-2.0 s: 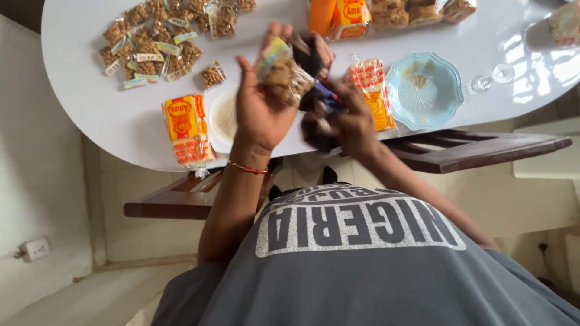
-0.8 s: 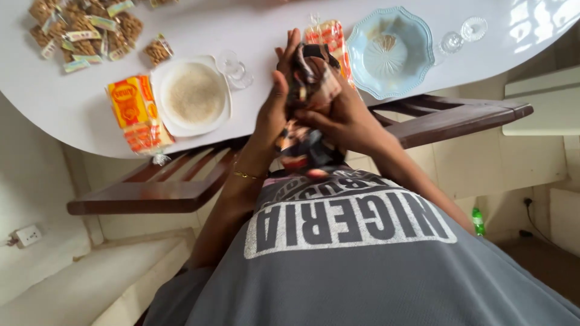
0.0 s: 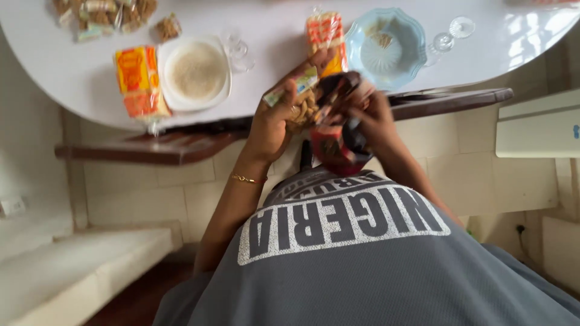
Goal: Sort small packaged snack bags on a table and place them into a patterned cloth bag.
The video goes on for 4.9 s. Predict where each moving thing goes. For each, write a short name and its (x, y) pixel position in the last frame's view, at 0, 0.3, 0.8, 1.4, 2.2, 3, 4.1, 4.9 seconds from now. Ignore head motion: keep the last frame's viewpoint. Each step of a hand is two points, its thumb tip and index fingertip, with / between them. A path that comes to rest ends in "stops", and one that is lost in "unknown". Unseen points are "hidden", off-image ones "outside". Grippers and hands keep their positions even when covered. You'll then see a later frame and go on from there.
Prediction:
patterned dark, red and tan cloth: (341, 127) (331, 186) (413, 191) (563, 168) outside outside (570, 63) outside
small clear snack packet: (299, 100) (298, 155) (360, 177) (510, 91) (578, 97) (570, 75) hidden (387, 31)
left hand: (288, 81)/(321, 55) (296, 161)/(319, 128) (369, 183)/(385, 143) (540, 76)/(551, 34) outside outside (551, 56)/outside (398, 15)/(393, 16)
right hand: (345, 108)/(343, 88) (324, 168)/(318, 148) (418, 181)/(423, 155) (566, 164)/(579, 144) (551, 84)/(536, 70) outside (568, 84)/(570, 76) outside

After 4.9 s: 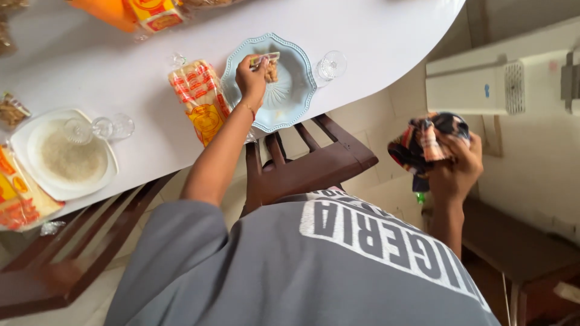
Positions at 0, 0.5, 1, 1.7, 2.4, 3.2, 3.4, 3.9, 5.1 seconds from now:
patterned dark, red and tan cloth: (426, 142) (440, 163) (431, 152) outside outside outside outside outside outside
left hand: (268, 60)/(264, 60) (268, 58)/(254, 49) (265, 159)/(262, 150) outside outside outside outside outside outside
right hand: (433, 139)/(440, 132) (451, 164)/(457, 152) (442, 151)/(442, 143) outside outside outside outside outside outside

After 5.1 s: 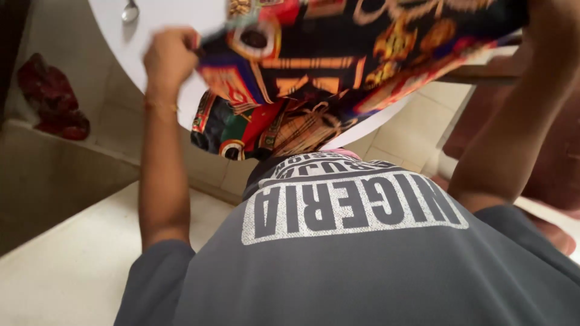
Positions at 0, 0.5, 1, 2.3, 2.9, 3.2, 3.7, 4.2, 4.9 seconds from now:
patterned dark, red and tan cloth: (326, 68) (291, 60) (292, 65) (330, 37) (309, 130) (310, 132) (313, 128) (336, 121) (356, 68)
left hand: (194, 48)/(196, 44) (211, 22)/(172, 7) (226, 64)/(220, 66) (130, 115)/(124, 109) (211, 189)/(211, 176) (211, 144)/(207, 136) (284, 114)/(283, 104) (317, 121)/(311, 120) (323, 120)/(323, 110)
right hand: outside (438, 11)/outside (347, 79)/(361, 75) outside/(570, 2) (448, 136)/(440, 138) (423, 92)/(421, 95) (360, 134)/(356, 137) (360, 130)/(354, 132) (375, 119)/(382, 105)

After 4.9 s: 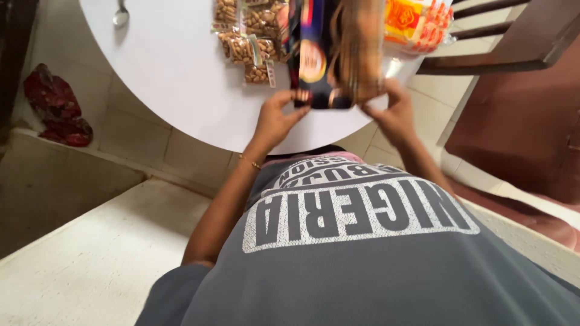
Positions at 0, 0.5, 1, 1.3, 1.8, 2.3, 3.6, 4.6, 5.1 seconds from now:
patterned dark, red and tan cloth: (337, 54) (324, 99) (322, 68) (304, 110) (299, 96) (306, 106) (320, 80) (295, 57) (345, 53)
left hand: (307, 109)/(307, 98) (306, 139)/(305, 128) (301, 136)/(300, 123) (296, 160)/(291, 153) (269, 87)/(259, 87) (287, 99)/(287, 111) (334, 95)/(302, 54) (277, 57)/(278, 45) (282, 26)/(276, 24)
right hand: (360, 106)/(366, 91) (352, 126)/(369, 85) (353, 100)/(365, 53) (344, 144)/(336, 108) (319, 74)/(328, 48) (318, 88)/(314, 94) (333, 54)/(332, 52) (312, 46)/(298, 37) (360, 45)/(361, 31)

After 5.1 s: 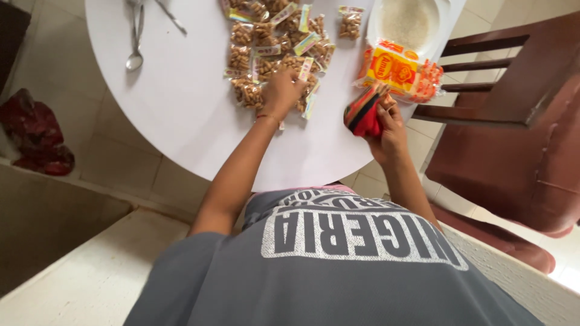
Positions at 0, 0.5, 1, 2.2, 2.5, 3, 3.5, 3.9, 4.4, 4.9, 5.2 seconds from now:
patterned dark, red and tan cloth: (366, 113) (420, 144) outside outside outside outside outside outside outside outside outside
small clear snack packet: (267, 69) (273, 71) (460, 71) outside outside outside outside outside outside outside outside
left hand: (303, 82)/(297, 80) (316, 78)/(308, 68) (551, 57)/(561, 59) outside outside outside outside outside outside outside outside
right hand: (381, 108)/(380, 96) (432, 139)/(434, 132) outside outside outside outside outside outside outside outside outside

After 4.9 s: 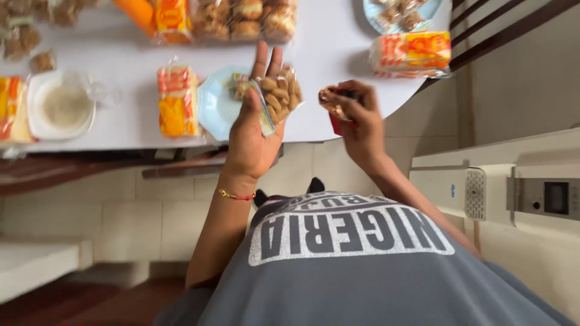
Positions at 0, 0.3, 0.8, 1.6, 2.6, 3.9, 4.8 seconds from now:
patterned dark, red and tan cloth: (337, 106) (354, 71) (315, 82) (253, 110) (316, 97) (274, 119) (276, 114)
small clear snack packet: (276, 98) (308, 95) (251, 105) (240, 103) (231, 103) (245, 122) (205, 111)
left hand: (241, 86)/(260, 44) (289, 81)/(320, 48) (211, 87)/(247, 48) (208, 89)/(232, 59) (198, 85)/(237, 63) (208, 97)/(251, 70) (161, 110)/(175, 80)
right hand: (330, 109)/(329, 96) (343, 88)/(343, 83) (307, 90)/(295, 75) (245, 136)/(241, 82) (304, 93)/(305, 92) (278, 122)/(261, 115) (291, 128)/(265, 102)

